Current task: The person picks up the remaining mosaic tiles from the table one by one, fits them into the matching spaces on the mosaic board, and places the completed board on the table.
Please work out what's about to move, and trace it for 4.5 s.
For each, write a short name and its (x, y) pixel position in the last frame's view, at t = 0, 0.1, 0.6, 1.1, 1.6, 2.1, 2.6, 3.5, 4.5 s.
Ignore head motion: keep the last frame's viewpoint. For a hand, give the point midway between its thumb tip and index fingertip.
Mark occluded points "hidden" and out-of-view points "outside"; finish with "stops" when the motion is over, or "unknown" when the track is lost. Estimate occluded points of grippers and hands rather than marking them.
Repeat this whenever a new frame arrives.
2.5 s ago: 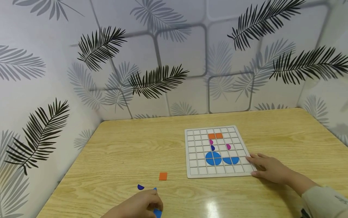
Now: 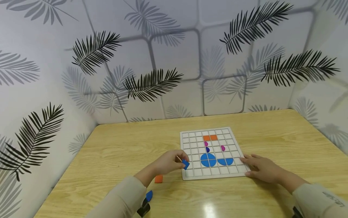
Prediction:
blue quarter-circle tile: (186, 164) (188, 163) (201, 155) (212, 153) (219, 153) (220, 155) stops
left hand: (187, 160) (189, 158) (200, 151) (211, 147) (218, 147) (219, 149) (219, 149) (219, 150) (216, 147)

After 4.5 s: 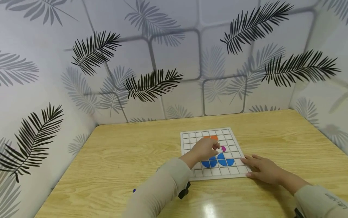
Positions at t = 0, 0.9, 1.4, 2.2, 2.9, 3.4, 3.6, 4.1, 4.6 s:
blue quarter-circle tile: (149, 196) (149, 196) (149, 196) (150, 197) (149, 196) (149, 196) (149, 198) (155, 192) (172, 184)
left hand: (216, 148) (196, 157) (178, 166) (156, 185) (153, 190) (153, 191) (154, 191) (161, 184) (176, 176)

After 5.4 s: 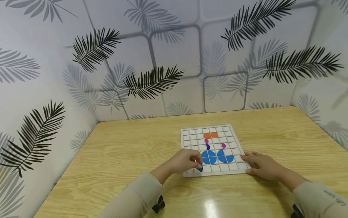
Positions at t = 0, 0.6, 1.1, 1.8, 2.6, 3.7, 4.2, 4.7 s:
blue quarter-circle tile: (200, 168) (212, 154) (220, 147) (228, 149) (228, 152) stops
left hand: (200, 161) (211, 148) (217, 142) (224, 143) stops

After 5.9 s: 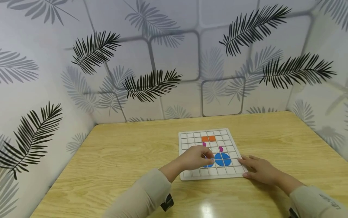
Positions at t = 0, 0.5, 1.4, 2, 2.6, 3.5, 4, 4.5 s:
dark blue semicircle tile: (134, 191) (134, 191) (134, 191) (134, 191) (135, 191) (132, 193) (134, 193) (147, 188)
left hand: (212, 157) (193, 161) (156, 168) (145, 182) (140, 186) (138, 187) (140, 187) (152, 180)

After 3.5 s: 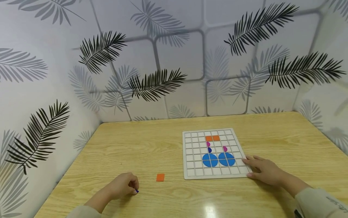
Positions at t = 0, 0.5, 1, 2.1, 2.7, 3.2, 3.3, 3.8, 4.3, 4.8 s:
dark blue semicircle tile: (136, 191) (138, 190) (151, 186) (192, 164) (207, 154) (219, 147) (220, 146) (225, 141) stops
left hand: (141, 185) (144, 184) (156, 178) (192, 159) (207, 148) (216, 142) (218, 142) (222, 137) stops

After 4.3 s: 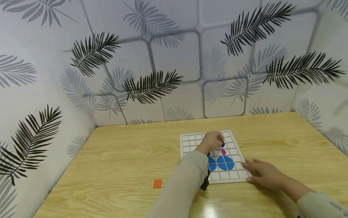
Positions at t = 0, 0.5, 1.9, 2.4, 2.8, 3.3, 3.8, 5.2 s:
left hand: (219, 140) (219, 141) (219, 141) (217, 138) (214, 137) (205, 141) (188, 155) (161, 180)

